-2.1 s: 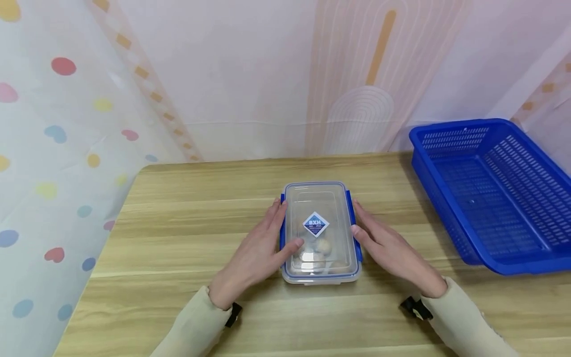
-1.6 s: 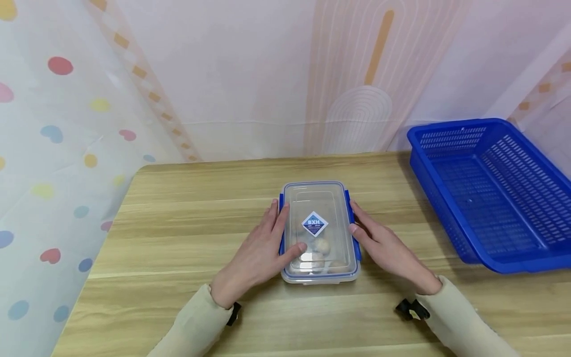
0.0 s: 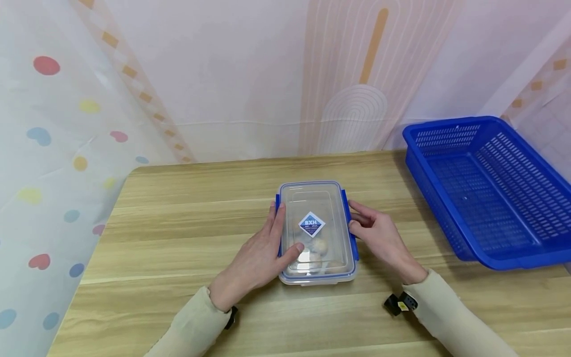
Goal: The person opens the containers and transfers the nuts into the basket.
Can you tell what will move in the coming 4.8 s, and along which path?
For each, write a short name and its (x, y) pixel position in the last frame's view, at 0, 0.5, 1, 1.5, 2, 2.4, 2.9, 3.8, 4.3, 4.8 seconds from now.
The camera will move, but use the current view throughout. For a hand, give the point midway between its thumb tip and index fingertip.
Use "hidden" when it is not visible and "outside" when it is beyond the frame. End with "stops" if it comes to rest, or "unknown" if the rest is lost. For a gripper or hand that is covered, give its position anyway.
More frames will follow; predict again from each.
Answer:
right hand: (335, 211) (338, 211) (340, 209) (340, 210) (341, 209) (342, 210) (338, 213) (319, 220) stops

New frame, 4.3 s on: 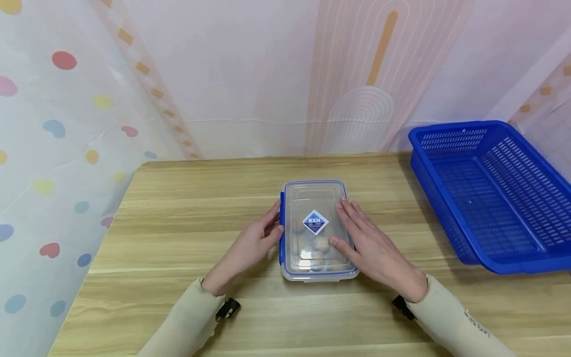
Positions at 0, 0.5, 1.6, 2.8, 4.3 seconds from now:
left hand: (271, 212) (270, 214) (263, 215) (264, 223) (275, 222)

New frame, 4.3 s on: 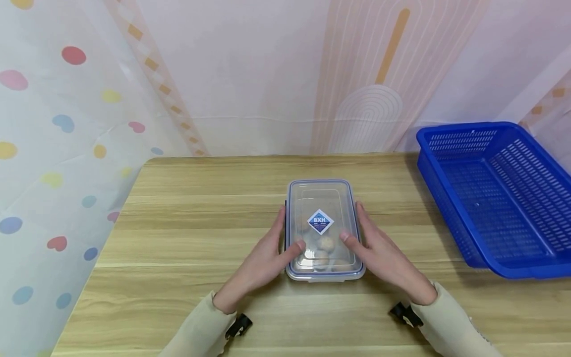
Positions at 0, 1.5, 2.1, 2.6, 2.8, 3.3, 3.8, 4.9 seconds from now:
clear plastic lid with blue seal and sticker: (324, 227) (324, 225) (324, 222) (323, 221) (320, 221) (308, 219) (290, 222) (249, 224)
right hand: (336, 215) (339, 215) (342, 214) (341, 214) (341, 214) (330, 213) (315, 215) (273, 214)

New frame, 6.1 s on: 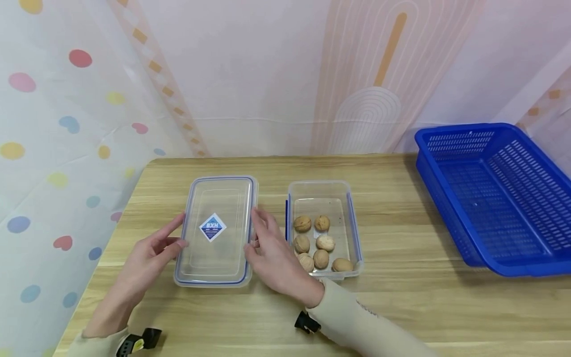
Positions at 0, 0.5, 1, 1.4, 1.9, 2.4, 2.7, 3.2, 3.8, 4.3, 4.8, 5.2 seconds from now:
left hand: (174, 225) (171, 229) (176, 234) (178, 236) (178, 235) (180, 229) (186, 227) (199, 229) (238, 227) (262, 229) (275, 228) (278, 232)
right hand: (236, 224) (232, 229) (233, 232) (236, 233) (234, 236) (229, 246) (228, 252) (261, 241) (292, 229) (311, 223) (311, 215) (312, 215)

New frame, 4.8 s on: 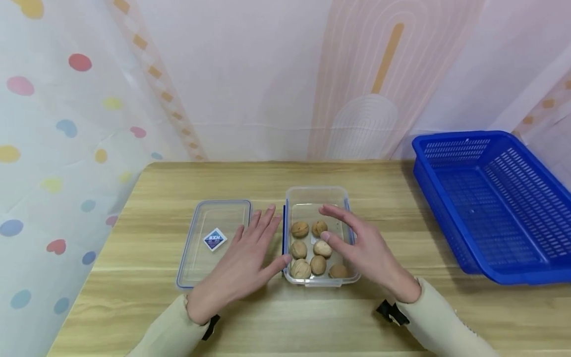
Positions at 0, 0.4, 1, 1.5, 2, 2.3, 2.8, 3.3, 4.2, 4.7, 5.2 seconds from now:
light brown walnut: (319, 229) (319, 229) (319, 229) (319, 229) (319, 229) (319, 228) (320, 221) (325, 216) (350, 220) (366, 219) (392, 215)
right hand: (308, 220) (309, 220) (306, 222) (303, 225) (303, 227) (304, 228) (305, 220) (311, 216) (337, 222) (352, 220) (383, 216)

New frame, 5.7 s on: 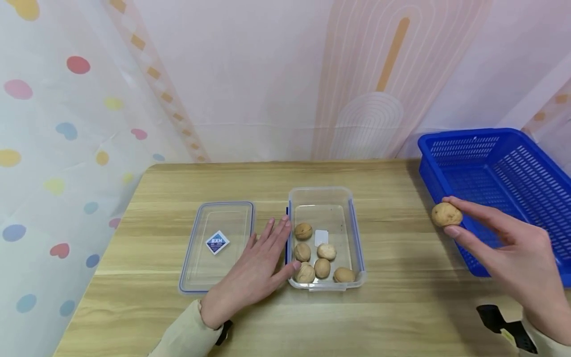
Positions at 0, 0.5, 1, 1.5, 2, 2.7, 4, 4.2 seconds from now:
light brown walnut: (446, 215) (495, 214) (510, 212) (501, 214) (495, 215) (491, 218) (479, 225) (478, 226)
right hand: (432, 214) (481, 210) (495, 207) (490, 210) (481, 212) (475, 214) (458, 220) (458, 222)

